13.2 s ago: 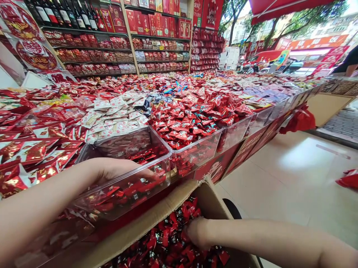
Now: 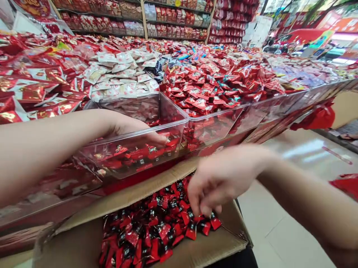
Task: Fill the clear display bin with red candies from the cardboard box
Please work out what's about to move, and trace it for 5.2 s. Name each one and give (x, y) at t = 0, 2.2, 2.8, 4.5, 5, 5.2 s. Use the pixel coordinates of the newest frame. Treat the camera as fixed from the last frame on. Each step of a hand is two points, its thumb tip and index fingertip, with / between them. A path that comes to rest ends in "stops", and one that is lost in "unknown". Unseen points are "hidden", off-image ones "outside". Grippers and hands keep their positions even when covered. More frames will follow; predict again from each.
left hand: (165, 144)/(167, 150) (163, 142)/(166, 150) (155, 148)/(153, 154) (124, 156)/(130, 159) (125, 166)/(132, 162) (125, 168)/(133, 163)
right hand: (199, 201)/(193, 209) (155, 142)/(145, 140) (160, 149)/(152, 145) (153, 152)/(146, 150) (151, 152)/(144, 150) (151, 153)/(140, 149)

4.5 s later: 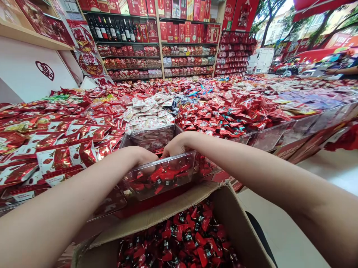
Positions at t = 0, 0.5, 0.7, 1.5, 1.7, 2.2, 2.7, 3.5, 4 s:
handful of red wrapped candies: (172, 161) (170, 161) (169, 163) (170, 167) (171, 167) (170, 168) (167, 167) (160, 161) (159, 163)
left hand: (149, 178)/(153, 180) (150, 186)/(155, 183) (151, 188)/(156, 184) (162, 185)/(157, 187) (161, 185)/(152, 188) (150, 187)/(157, 185) (149, 189)/(149, 188) (146, 190)/(155, 189) (150, 187)/(156, 187)
right hand: (172, 175)/(165, 172) (171, 175)/(164, 172) (171, 176)/(161, 172) (166, 177)/(168, 173) (166, 178)/(169, 174) (165, 179)/(167, 173) (165, 179)/(167, 176) (169, 179)/(166, 178) (164, 181)/(160, 181)

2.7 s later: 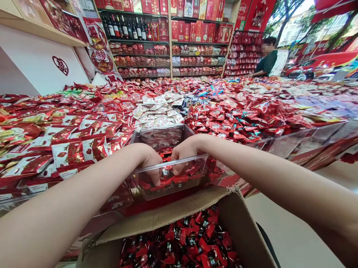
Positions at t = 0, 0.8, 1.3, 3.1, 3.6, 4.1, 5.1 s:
handful of red wrapped candies: (177, 167) (169, 161) (169, 163) (173, 165) stops
left hand: (158, 189)/(157, 188) (155, 190)/(162, 189) (159, 187)/(163, 186) (169, 183)/(167, 179) (170, 185)/(164, 189) (174, 179)/(164, 191) (172, 180)/(171, 182)
right hand: (176, 180)/(176, 176) (179, 180)/(175, 178) (174, 182)/(169, 181) (178, 180)/(173, 175) (181, 178)/(179, 178) unknown

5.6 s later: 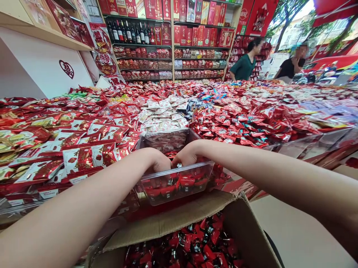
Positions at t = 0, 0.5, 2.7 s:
handful of red wrapped candies: (177, 165) (179, 167) (184, 175)
left hand: (173, 190)/(174, 184) (174, 182)/(171, 183) (177, 189)/(174, 190)
right hand: (185, 182)/(174, 176) (184, 182)/(183, 180) (188, 184)/(182, 181)

